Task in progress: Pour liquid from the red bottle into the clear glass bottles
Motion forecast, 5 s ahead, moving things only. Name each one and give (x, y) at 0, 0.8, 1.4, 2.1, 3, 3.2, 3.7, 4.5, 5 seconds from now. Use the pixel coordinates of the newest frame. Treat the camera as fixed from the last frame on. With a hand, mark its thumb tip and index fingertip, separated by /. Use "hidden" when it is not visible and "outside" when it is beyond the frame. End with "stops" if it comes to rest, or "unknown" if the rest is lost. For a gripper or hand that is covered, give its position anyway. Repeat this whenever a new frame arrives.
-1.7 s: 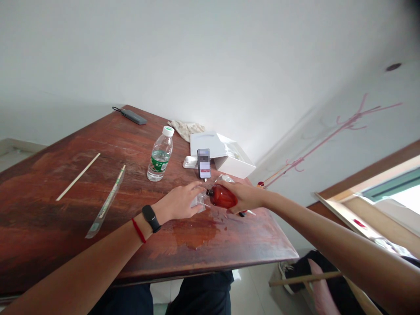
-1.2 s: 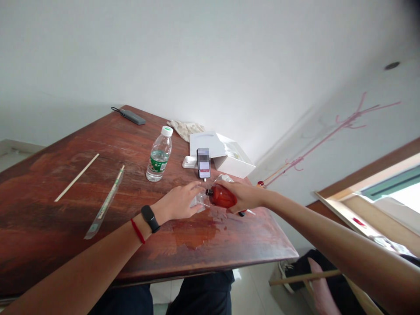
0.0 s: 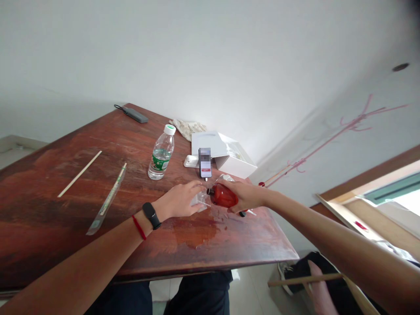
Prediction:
red bottle: (224, 196) (223, 195) (223, 196) (222, 195) (222, 197) (222, 198) (221, 199) (220, 197) (211, 199)
square clear glass bottle: (201, 200) (199, 199) (200, 200) (199, 199) (200, 198) (200, 199) (202, 198) (197, 188) (190, 180)
left hand: (203, 205)/(206, 191) (201, 207)/(205, 182) (201, 207)/(206, 185) (201, 207)/(206, 185) (201, 207)/(207, 185) (202, 207)/(207, 185) (201, 206)/(206, 186) (196, 194)/(196, 176) (192, 182)/(185, 169)
right hand: (230, 213)/(212, 183) (229, 212)/(214, 185) (228, 213)/(213, 184) (229, 212)/(214, 184) (230, 213)/(213, 183) (230, 212)/(213, 184) (228, 213)/(214, 184) (220, 204)/(226, 179) (216, 210)/(224, 181)

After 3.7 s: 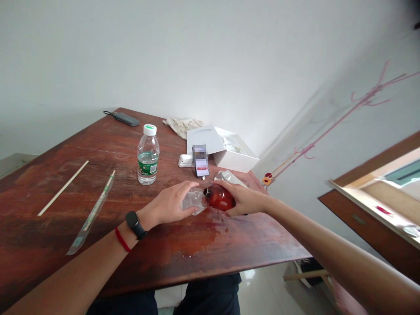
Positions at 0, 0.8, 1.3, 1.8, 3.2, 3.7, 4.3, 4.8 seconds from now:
square clear glass bottle: (195, 200) (188, 191) (181, 183) (180, 182) (180, 176) stops
left hand: (196, 209)/(200, 187) (190, 197)/(188, 177) (184, 184)/(176, 171) (185, 186)/(177, 173) (221, 170)/(226, 166) (224, 179)/(228, 168) (224, 181)/(230, 176) (224, 181)/(231, 170)
right hand: (226, 214)/(209, 183) (216, 205)/(223, 176) (213, 212)/(220, 179) (214, 209)/(222, 177) (238, 196)/(224, 177) (248, 186)/(228, 174) (260, 177)/(242, 176) (257, 173)/(245, 175)

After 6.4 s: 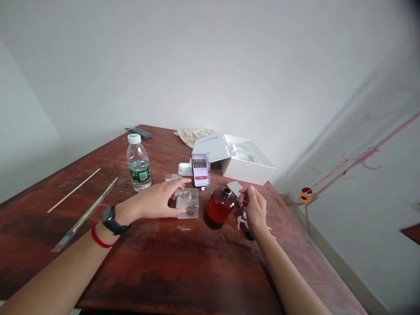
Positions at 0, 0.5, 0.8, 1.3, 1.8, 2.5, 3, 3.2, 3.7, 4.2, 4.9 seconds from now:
square clear glass bottle: (188, 203) (190, 213) stops
left hand: (182, 211)/(191, 181) (190, 221)/(199, 193) (191, 221)/(199, 193) (181, 193)/(179, 212) (179, 194)/(170, 216) (192, 204)/(196, 206) (197, 213)/(201, 191) (197, 214)/(203, 196) stops
right hand: (249, 185)/(240, 194) (234, 190)/(232, 202) (232, 192)/(232, 204) (232, 192)/(230, 203) (232, 193)/(229, 203) (231, 193)/(230, 204) (231, 193)/(229, 204) (231, 192)/(229, 204) (231, 192)/(229, 204) (231, 193)/(230, 206) (234, 194)/(226, 201)

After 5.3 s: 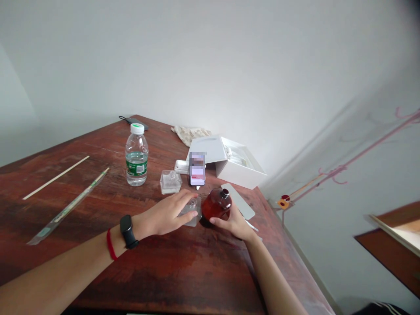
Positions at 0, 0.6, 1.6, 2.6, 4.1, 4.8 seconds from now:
red bottle: (217, 207) (228, 196) (224, 198) (222, 199) stops
right hand: (210, 221)/(215, 192) (217, 202)/(231, 187) (213, 203)/(229, 186) (211, 205)/(225, 187) stops

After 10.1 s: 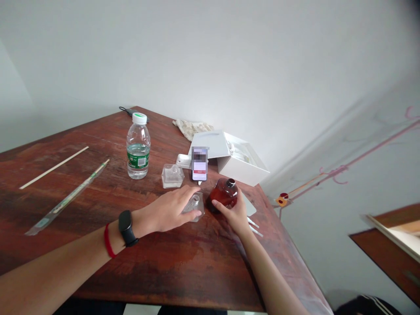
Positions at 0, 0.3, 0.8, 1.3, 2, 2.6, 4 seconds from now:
left hand: (199, 212)/(202, 191) (199, 212)/(202, 191) (199, 211)/(202, 194) (199, 215)/(200, 188) (194, 219)/(197, 193) (193, 215)/(197, 192) (185, 221)/(193, 194)

